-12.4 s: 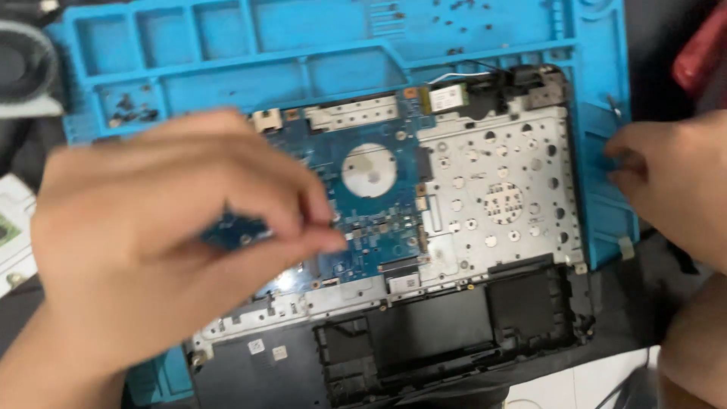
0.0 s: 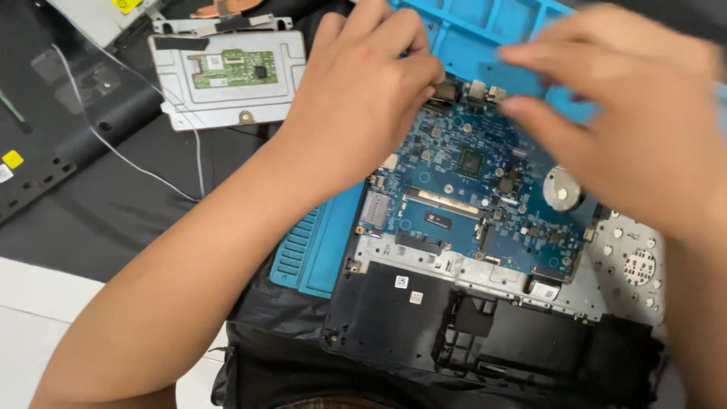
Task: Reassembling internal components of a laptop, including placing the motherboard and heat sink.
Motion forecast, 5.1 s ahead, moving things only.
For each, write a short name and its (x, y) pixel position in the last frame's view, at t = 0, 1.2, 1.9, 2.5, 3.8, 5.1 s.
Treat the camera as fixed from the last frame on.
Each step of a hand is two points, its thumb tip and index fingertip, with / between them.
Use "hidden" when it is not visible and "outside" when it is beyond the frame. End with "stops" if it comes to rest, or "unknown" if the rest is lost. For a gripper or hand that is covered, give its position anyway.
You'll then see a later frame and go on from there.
left hand: (418, 91)/(423, 87) (409, 125)/(406, 125) (417, 135)/(410, 126) (407, 151)/(425, 104) (420, 166)/(429, 113) (431, 172)/(428, 109)
right hand: (515, 109)/(516, 55) (454, 117)/(459, 106) (456, 117)/(461, 104) (452, 121)/(456, 109) (450, 116)/(460, 107) (457, 109)/(459, 94)

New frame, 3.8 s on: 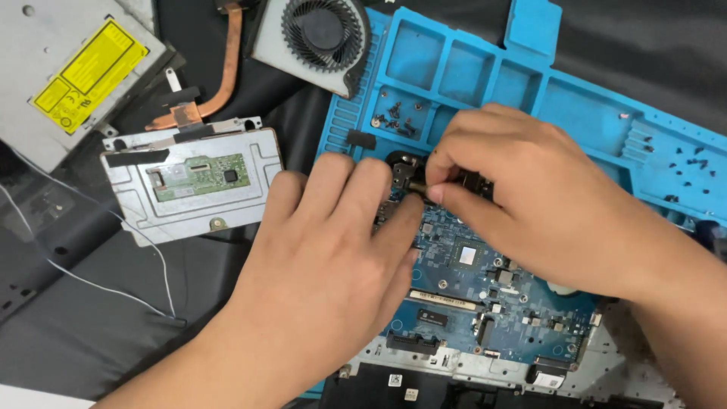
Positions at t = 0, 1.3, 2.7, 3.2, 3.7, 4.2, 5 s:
left hand: (407, 262)/(411, 205) (419, 273)/(409, 201) (407, 270)/(397, 209) (404, 273)/(393, 213) (402, 275)/(397, 208) (412, 283)/(405, 206) (427, 282)/(407, 196)
right hand: (437, 196)/(447, 184) (443, 189)/(444, 176) (433, 204)/(440, 194) (431, 199)/(437, 190) (434, 204)/(427, 197) (437, 201)/(416, 178) (444, 203)/(432, 153)

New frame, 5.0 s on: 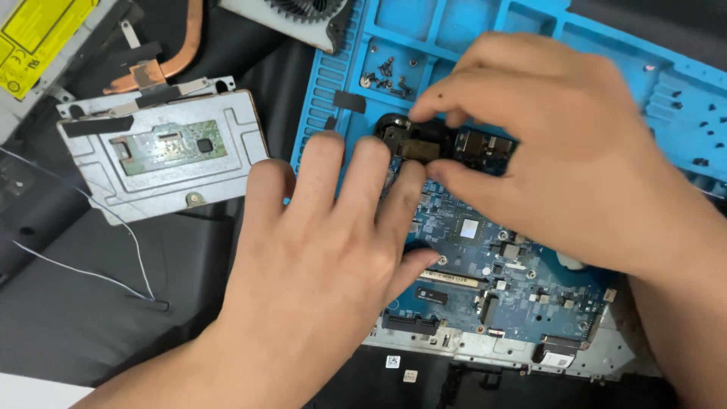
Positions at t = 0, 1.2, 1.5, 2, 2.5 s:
taped display cable connector: (420, 150) (442, 165) (439, 167) (439, 176) (436, 170)
left hand: (425, 259)/(404, 162) (399, 207)/(399, 158) (395, 205)/(411, 143) (399, 217)/(422, 131) (402, 233)/(408, 170)
right hand: (446, 171)/(432, 111) (446, 172)/(439, 143) (449, 167)/(448, 147) (458, 182)/(451, 163) (470, 183)/(446, 174)

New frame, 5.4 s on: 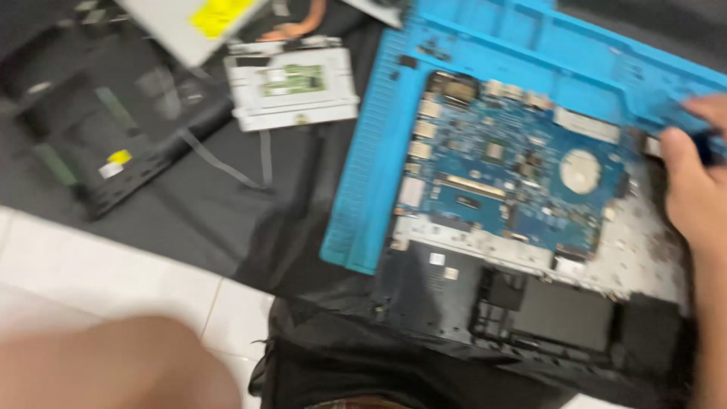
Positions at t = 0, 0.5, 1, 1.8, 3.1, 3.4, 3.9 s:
copper heat sink with heat pipe: (316, 11) (316, 11) outside (545, 133) (534, 163) (618, 143) (561, 125)
left hand: (271, 290)/(228, 244) (300, 80)/(276, 22) (312, 59)/(270, 27) (487, 154)/(496, 154) (477, 228)/(517, 169) (487, 229)/(516, 177) (478, 253)/(481, 206)

